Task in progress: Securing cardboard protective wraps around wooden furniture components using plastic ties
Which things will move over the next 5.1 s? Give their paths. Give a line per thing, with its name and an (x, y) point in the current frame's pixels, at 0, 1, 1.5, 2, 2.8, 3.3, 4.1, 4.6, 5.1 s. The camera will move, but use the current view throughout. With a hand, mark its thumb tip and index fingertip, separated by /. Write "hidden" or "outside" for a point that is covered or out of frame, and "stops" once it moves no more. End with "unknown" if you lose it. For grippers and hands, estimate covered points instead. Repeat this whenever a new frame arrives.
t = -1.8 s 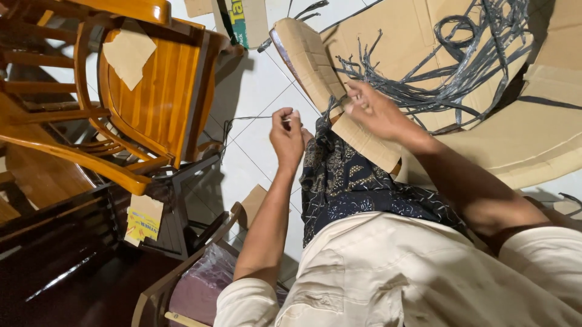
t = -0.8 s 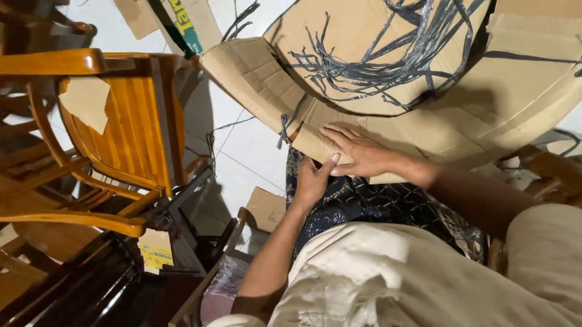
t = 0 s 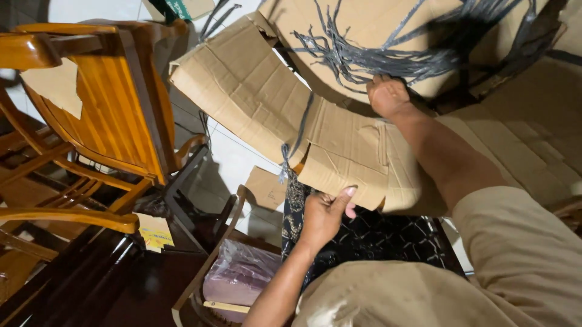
dark grey plastic tie: hidden (308, 154) (295, 145) (293, 148) (400, 188) (399, 144) (377, 179) (383, 181) (403, 142)
left hand: (353, 191)/(354, 213) (177, 154)/(208, 154) (131, 185)/(154, 179) (125, 203)/(146, 195) (377, 226)/(374, 236) (273, 218)/(281, 224) (303, 153)/(301, 152) (309, 150)/(307, 148) (291, 167)/(293, 179)
right hand: (370, 95)/(373, 91) (389, 148)/(383, 148) (473, 92)/(459, 110) (488, 73)/(476, 91) (475, 87)/(451, 106) outside (365, 104)/(368, 102) (349, 102)/(356, 110) (391, 95)/(386, 94)

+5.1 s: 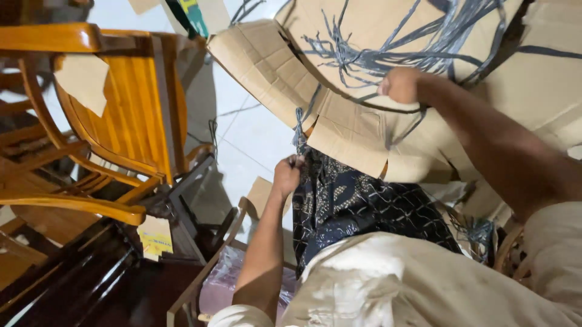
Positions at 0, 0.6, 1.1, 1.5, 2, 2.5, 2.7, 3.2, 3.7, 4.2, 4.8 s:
dark grey plastic tie: (405, 134) (356, 153) (369, 160) (380, 167) (369, 190) (351, 178) (356, 160) (355, 165) (352, 167) (353, 163) (368, 172)
left hand: (303, 155)/(304, 167) (328, 192)/(326, 192) (357, 193)/(358, 197) (372, 198)/(377, 202) (367, 188)/(371, 188) (367, 176)/(370, 170) (362, 163)/(362, 169) (359, 162)/(367, 172) (354, 165)/(364, 174) (356, 174)/(346, 166) (371, 178)/(362, 180)
right hand: (392, 95)/(388, 96) (364, 175)/(374, 156) (376, 184)/(374, 164) (402, 189)/(391, 176) (373, 189)/(358, 177) (365, 167)/(367, 169) (367, 159)/(373, 157) (369, 174)/(358, 164) (366, 175)/(360, 169) (373, 168)/(369, 170) (370, 177)/(372, 177)

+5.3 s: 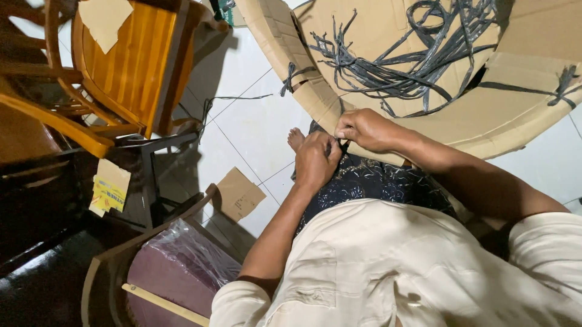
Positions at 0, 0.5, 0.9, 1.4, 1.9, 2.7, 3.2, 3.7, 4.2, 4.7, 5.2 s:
dark grey plastic tie: (338, 137) (341, 136) (341, 135) (339, 132) (342, 126) (344, 113) (343, 110) (344, 109) (343, 113) stops
left hand: (335, 143)/(331, 148) (343, 154)/(336, 164) (336, 161)/(335, 173) (304, 161)/(304, 153) (340, 141)/(346, 133) (347, 115)/(338, 120) (349, 121)/(344, 121) (341, 116)/(341, 121) (335, 116)/(337, 119) stops
right hand: (337, 136)/(340, 135) (336, 126)/(343, 124) (340, 119)/(347, 119) (342, 116)/(349, 118) (344, 114)/(350, 117) (350, 116)/(358, 117) (349, 109)/(352, 110) (352, 117)/(347, 109) (351, 122)/(348, 117) (349, 123)/(350, 120) (346, 125)/(341, 119)

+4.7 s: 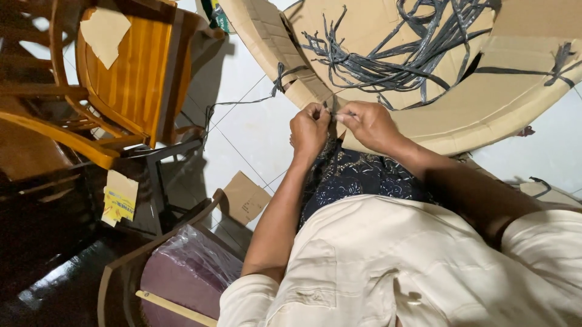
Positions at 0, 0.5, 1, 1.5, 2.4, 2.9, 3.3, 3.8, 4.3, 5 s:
left hand: (326, 111)/(327, 114) (324, 111)/(329, 112) (334, 121)/(322, 108) (337, 120)/(319, 103) (321, 131)/(314, 122) (328, 128)/(323, 123) (332, 122)/(318, 129) (309, 138)/(308, 145) (251, 167)/(251, 173) (199, 85)/(199, 81)
right hand: (340, 118)/(340, 116) (337, 120)/(332, 115) (336, 113)/(335, 120) (333, 109)/(332, 116) (338, 107)/(341, 114) (340, 104)/(340, 111) (340, 102)/(341, 109) (360, 66)/(377, 39) (267, 85)/(291, 57) (232, 56)/(241, 17)

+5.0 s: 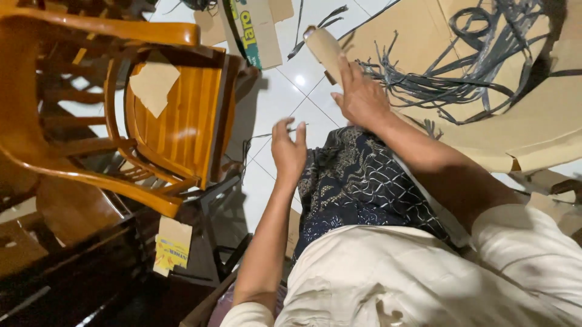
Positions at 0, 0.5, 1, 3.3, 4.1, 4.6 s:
dark grey plastic tie: hidden hidden (380, 69) (385, 108) (375, 131) (366, 51)
left hand: (303, 125)/(297, 121) (378, 48)/(357, 54) (379, 36)/(357, 50) (292, 86)/(292, 102) (317, 96)/(314, 108) (300, 89)/(293, 103)
right hand: (332, 94)/(342, 56) (349, 85)/(355, 75) (385, 48)/(390, 58) (433, 63)/(437, 65) (366, 97)/(366, 89) (385, 57)/(388, 61)

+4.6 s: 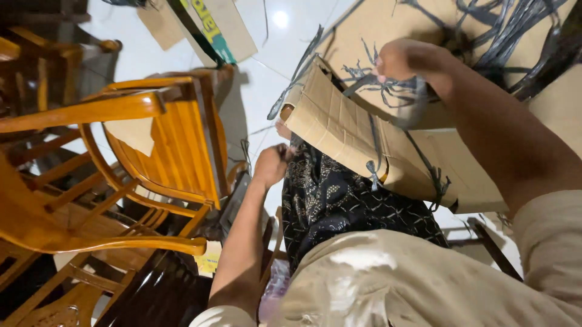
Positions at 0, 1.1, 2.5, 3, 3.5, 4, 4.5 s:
dark grey plastic tie: (360, 84) (300, 157) (300, 140) (307, 142) (307, 149) (310, 137) (311, 141)
left hand: (295, 148)/(291, 162) (311, 155)/(317, 156) (295, 138)/(292, 127) (312, 147)/(303, 145) (308, 156)/(305, 157) (281, 162)/(283, 169) (274, 178)/(277, 189)
right hand: (384, 84)/(388, 84) (303, 164)/(294, 154) (310, 150)/(310, 149) (305, 156)/(310, 156) (312, 154)/(319, 149) (318, 114)/(318, 105) (324, 112)/(323, 105)

